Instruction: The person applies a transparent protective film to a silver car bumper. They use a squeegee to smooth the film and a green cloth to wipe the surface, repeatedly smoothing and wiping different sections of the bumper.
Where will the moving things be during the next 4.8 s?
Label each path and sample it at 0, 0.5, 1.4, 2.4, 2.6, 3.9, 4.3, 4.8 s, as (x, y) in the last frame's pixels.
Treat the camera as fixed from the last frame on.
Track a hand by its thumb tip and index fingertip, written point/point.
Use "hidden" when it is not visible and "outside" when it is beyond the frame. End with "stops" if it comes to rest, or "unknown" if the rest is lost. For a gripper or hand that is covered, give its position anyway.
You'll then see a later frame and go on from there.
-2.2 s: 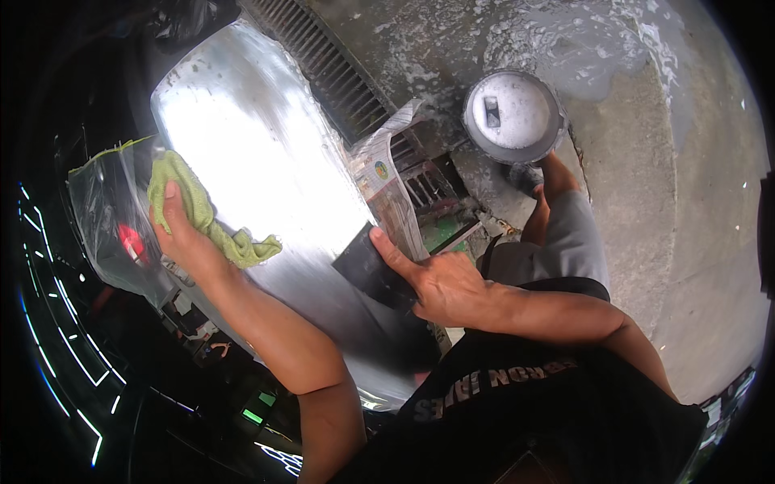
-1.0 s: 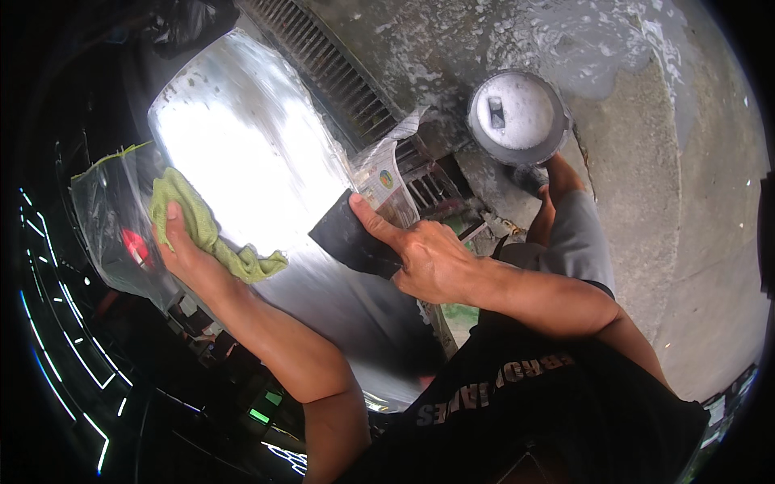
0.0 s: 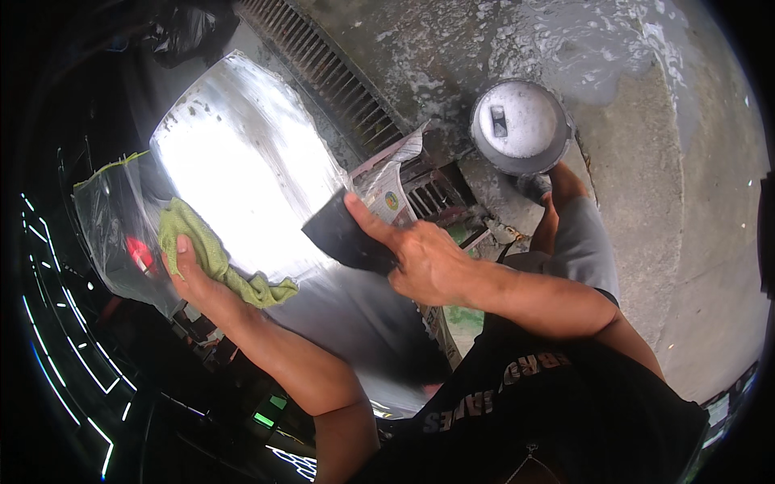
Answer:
black squeegee sheet: (345, 232) (318, 193) (329, 212) (387, 300) (394, 310) (351, 241) (319, 195) (303, 166)
right hand: (402, 265)/(359, 189) (381, 232)/(341, 150) (390, 240)/(342, 165) (426, 319)/(388, 254) (429, 324)/(396, 266) (405, 268)/(361, 193) (372, 226)/(336, 153) (345, 189)/(312, 121)

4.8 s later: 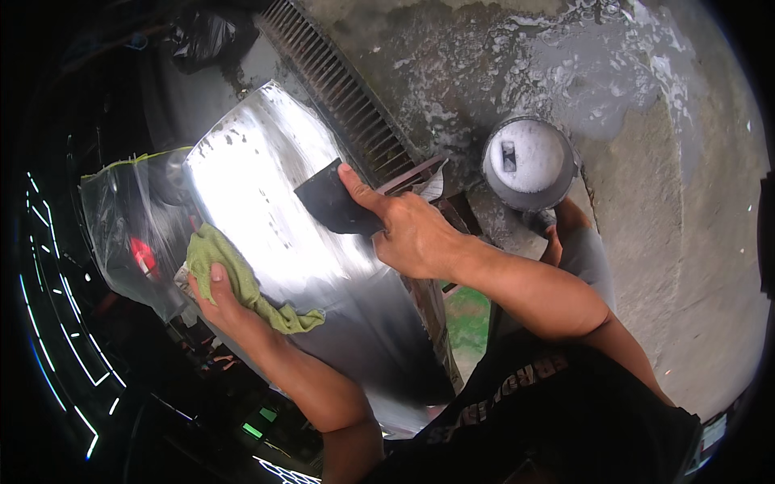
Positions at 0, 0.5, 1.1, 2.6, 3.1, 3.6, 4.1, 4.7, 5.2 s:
green cloth: (239, 276) (240, 270) (219, 248) (528, 183) (366, 316) (320, 118) (419, 348) (341, 257) (300, 283)
black squeegee sheet: (333, 200) (307, 85) (570, 153) (552, 155) (581, 133) (623, 146) (635, 159) (672, 191) (688, 199)
left hand: (211, 262)/(201, 241) (215, 258)/(201, 237) (224, 236)/(200, 230) (537, 199)/(516, 175) (394, 318)/(360, 309) (326, 151)/(316, 117) (432, 363)/(418, 352) (365, 269)/(326, 247) (328, 291)/(288, 276)
right hand: (371, 224)/(344, 157) (345, 109)/(332, 64) (551, 166)/(552, 193) (549, 161)/(552, 158) (577, 143)/(580, 139) (620, 153)/(623, 153) (633, 169)/(638, 166) (670, 197)/(669, 185) (692, 202)/(693, 179)

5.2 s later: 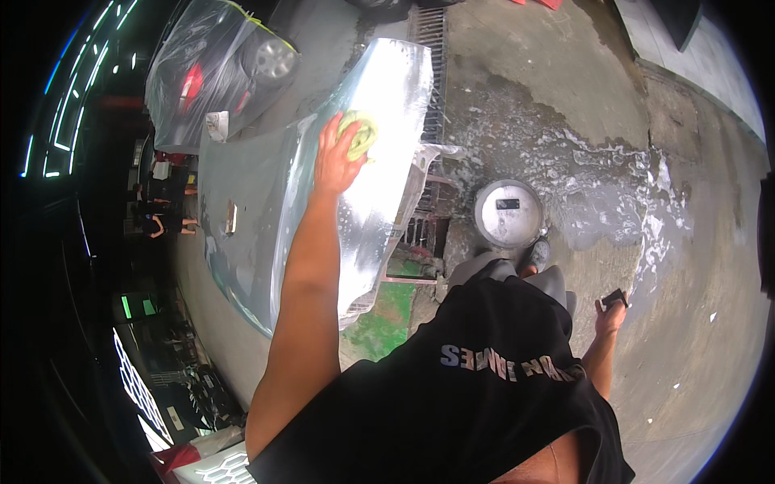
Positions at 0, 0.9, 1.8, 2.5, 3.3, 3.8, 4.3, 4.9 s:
green cloth: (358, 134) (332, 167) hidden (333, 167) stops
black squeegee sheet: (614, 299) (390, 228) (392, 174) (403, 172) (382, 204) (383, 201) (404, 136) (390, 192)
left hand: (363, 153)/(359, 124) (345, 183)/(323, 155) unknown
right hand: (615, 298)/(625, 289) (399, 235)/(391, 205) (390, 191)/(390, 161) (402, 185)/(402, 150) (389, 217)/(376, 185) (389, 216)/(385, 185) (408, 154)/(411, 118) (400, 210)/(386, 178)

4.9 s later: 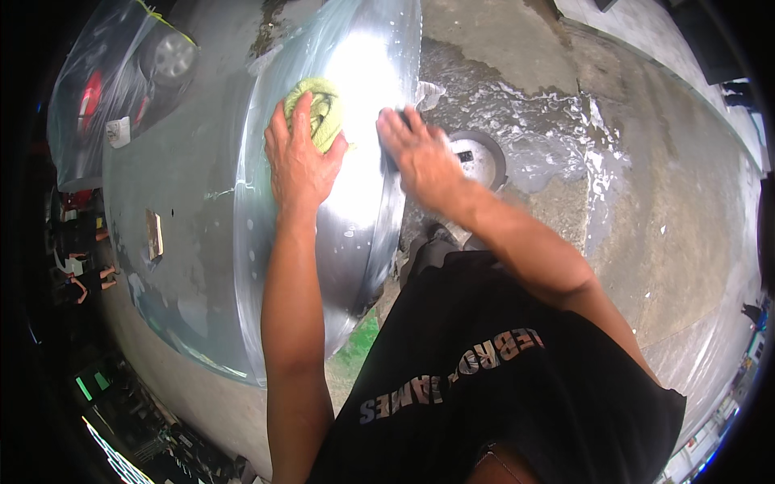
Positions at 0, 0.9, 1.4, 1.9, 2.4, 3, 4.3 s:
green cloth: (317, 114) (317, 116) (313, 116) (315, 117) (316, 112) (328, 113) (330, 87)
black squeegee sheet: (391, 136) (438, 82) (387, 163) (368, 107) (377, 33) hidden hidden
left hand: (336, 137)/(308, 95) (335, 140)/(307, 96) (330, 139)/(305, 94) (323, 140)/(305, 99) (327, 137)/(307, 97) (352, 144)/(322, 100) (349, 129)/(317, 91)
right hand: (407, 157)/(384, 119) (438, 108)/(431, 59) (399, 170)/(378, 131) (364, 135)/(358, 90) (353, 64)/(371, 31) (366, 42)/(375, 7) outside

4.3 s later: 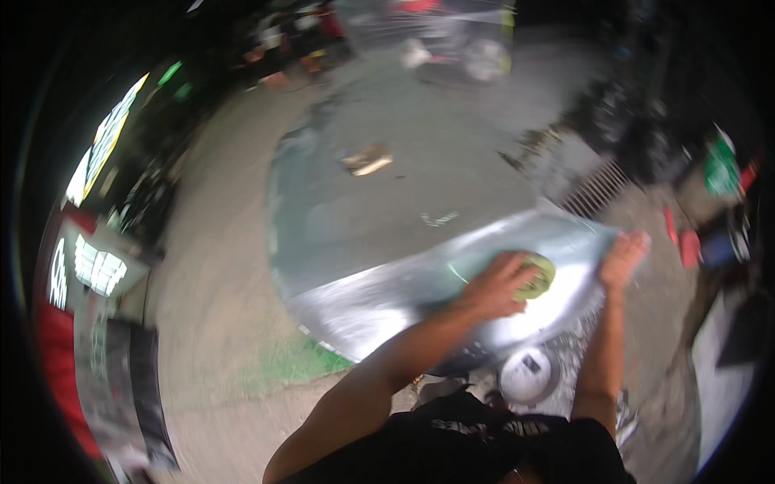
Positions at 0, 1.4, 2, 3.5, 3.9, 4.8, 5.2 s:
green cloth: (534, 277) (560, 268) (616, 287) (613, 243) (619, 257) (606, 274) (606, 274)
black squeegee sheet: hidden (597, 276) (607, 343) (617, 260) (610, 265) (594, 276) (580, 279)
left hand: (514, 307)/(527, 271) (528, 269)/(533, 240) (583, 274)/(594, 260) (584, 241)/(579, 215) (586, 237)/(582, 226) (602, 221)/(592, 209) (604, 231)/(585, 219)
right hand: (604, 243)/(621, 228) (602, 279)/(603, 270) (612, 342)/(612, 335) (593, 265)/(617, 252) (583, 268)/(607, 254) (580, 292)/(603, 272) (564, 299)/(597, 269)

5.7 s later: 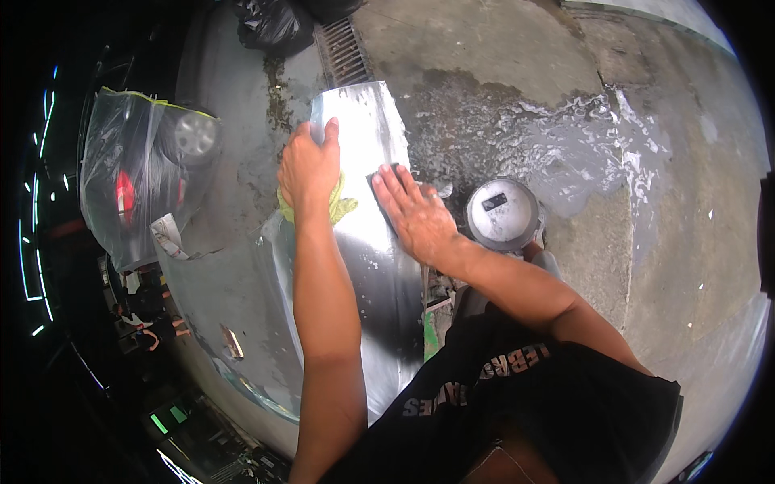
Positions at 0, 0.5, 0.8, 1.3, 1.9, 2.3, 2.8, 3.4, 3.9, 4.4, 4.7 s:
black squeegee sheet: (386, 189) (378, 193) (390, 108) (410, 187) (412, 181) (393, 157) (420, 131) (384, 91) (376, 87) (354, 92) (360, 92)
left hand: (332, 124)/(306, 132) (333, 121)/(307, 127) (337, 119)/(307, 122) (378, 174)/(369, 178) (340, 168)/(340, 169) (317, 100)/(311, 111) (328, 102)/(315, 108) (310, 115)/(309, 143) stops
right hand: (401, 218)/(381, 178) (383, 217)/(369, 176) (403, 132)/(396, 93) (416, 226)/(417, 163) (407, 158)/(402, 158) (378, 138)/(392, 137) (406, 112)/(409, 109) (363, 103)/(377, 91) (360, 101)/(375, 89) (347, 103)/(369, 90) (353, 104)/(374, 90)

